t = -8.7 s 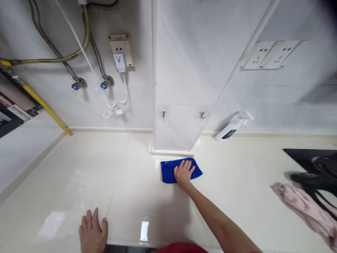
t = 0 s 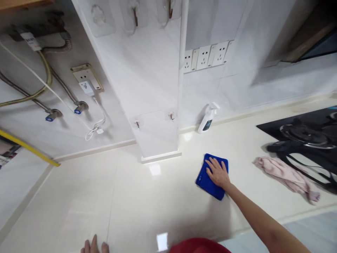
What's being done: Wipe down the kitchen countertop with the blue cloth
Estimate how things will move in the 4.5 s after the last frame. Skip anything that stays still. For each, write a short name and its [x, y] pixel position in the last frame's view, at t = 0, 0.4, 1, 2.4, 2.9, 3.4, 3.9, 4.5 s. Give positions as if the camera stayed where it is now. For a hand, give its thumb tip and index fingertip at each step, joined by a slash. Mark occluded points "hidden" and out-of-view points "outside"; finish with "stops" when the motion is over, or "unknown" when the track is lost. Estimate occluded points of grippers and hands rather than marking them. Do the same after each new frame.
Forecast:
blue cloth: [213, 176] [217, 177] [178, 185] [241, 204] [243, 198] [218, 176] [191, 157] [186, 148]
right hand: [208, 169]/[206, 161] [211, 170]/[214, 163] [173, 179]/[174, 169] [233, 200]/[221, 188] [235, 193]/[237, 180] [210, 174]/[210, 162] [184, 156]/[185, 147] [180, 147]/[179, 140]

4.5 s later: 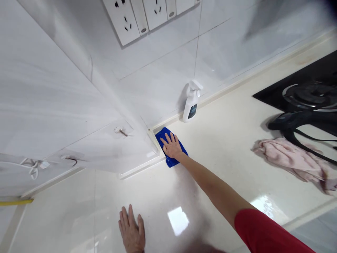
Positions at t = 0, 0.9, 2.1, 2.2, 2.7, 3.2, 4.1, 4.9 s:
blue cloth: [171, 147] [169, 143] [168, 143] [169, 142] [168, 141] [173, 140] [184, 170] [163, 194]
right hand: [164, 146]/[161, 138] [162, 142]/[160, 135] [161, 142]/[156, 136] [161, 141]/[156, 135] [159, 139]/[156, 134] [166, 136]/[163, 129] [176, 165]/[174, 153] [152, 195]/[148, 180]

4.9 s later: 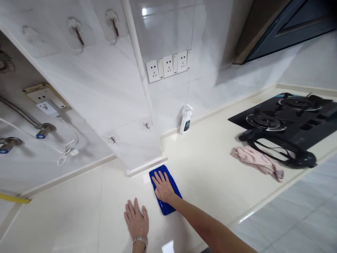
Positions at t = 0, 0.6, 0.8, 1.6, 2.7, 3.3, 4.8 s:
blue cloth: [165, 189] [170, 203] [170, 203] [143, 201] outside outside outside
left hand: [141, 208]/[135, 200] [123, 219]/[119, 210] [91, 244]/[87, 235] outside outside outside/[107, 242] outside
right hand: [156, 190]/[152, 177] [165, 201]/[156, 189] [165, 200]/[157, 187] [136, 199]/[135, 185] outside outside/[144, 250] outside/[163, 240]

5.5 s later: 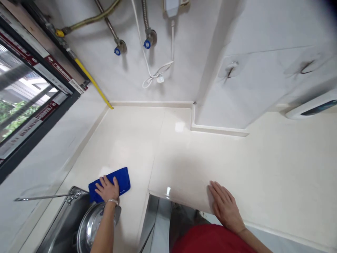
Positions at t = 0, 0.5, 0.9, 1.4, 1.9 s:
blue cloth: [110, 186] [136, 194] [155, 194] [194, 194] [180, 167]
left hand: [114, 178]/[104, 176] [140, 186]/[129, 181] [160, 186]/[150, 178] [199, 193]/[192, 178] [186, 163]/[183, 152]
right hand: [215, 201]/[210, 187] [214, 202]/[208, 187] [210, 203]/[208, 187] [224, 202]/[223, 188] [222, 198]/[220, 184]

